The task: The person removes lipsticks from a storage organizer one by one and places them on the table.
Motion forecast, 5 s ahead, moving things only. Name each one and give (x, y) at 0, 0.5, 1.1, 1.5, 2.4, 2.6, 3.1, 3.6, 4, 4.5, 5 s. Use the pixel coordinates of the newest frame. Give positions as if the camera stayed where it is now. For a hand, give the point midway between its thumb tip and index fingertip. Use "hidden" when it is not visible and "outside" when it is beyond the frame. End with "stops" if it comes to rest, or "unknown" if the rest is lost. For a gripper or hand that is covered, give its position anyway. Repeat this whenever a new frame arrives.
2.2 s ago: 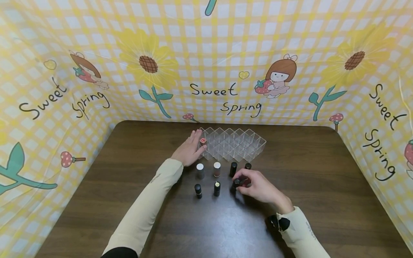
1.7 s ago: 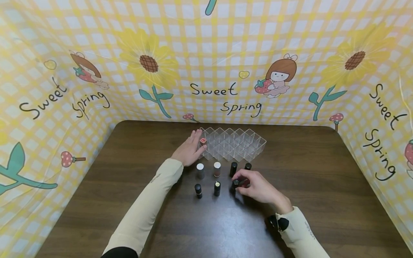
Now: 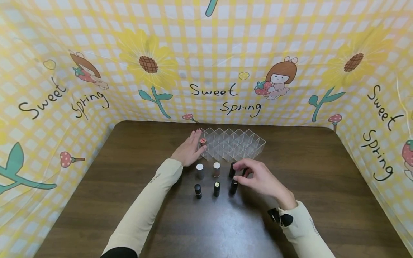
right hand: (226, 173) (222, 157) (208, 140) (201, 136) (197, 140) (197, 141) stops

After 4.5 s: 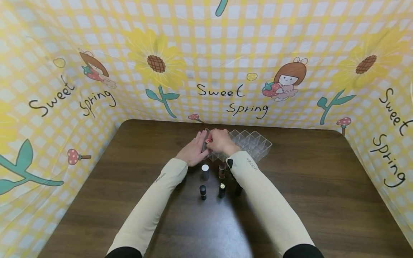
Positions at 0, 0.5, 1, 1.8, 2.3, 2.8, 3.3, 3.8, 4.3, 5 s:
red lipstick with pink-labeled top: (208, 144) (208, 143) (208, 143) (208, 142) (208, 140) (211, 138) (214, 135) (222, 135) (226, 136) (236, 142)
right hand: (202, 144) (201, 143) (201, 141) (201, 142) (201, 139) (204, 135) (208, 131) (214, 132) (219, 132) (228, 138)

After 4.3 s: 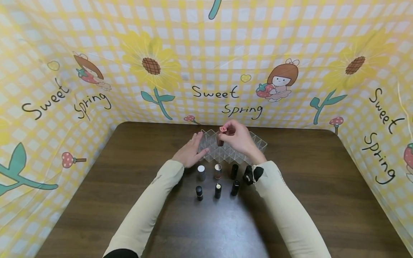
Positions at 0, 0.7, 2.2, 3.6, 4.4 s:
red lipstick with pink-labeled top: (221, 137) (230, 142) (253, 160) (253, 185) (250, 188)
right hand: (214, 132) (223, 139) (246, 158) (245, 183) (242, 187)

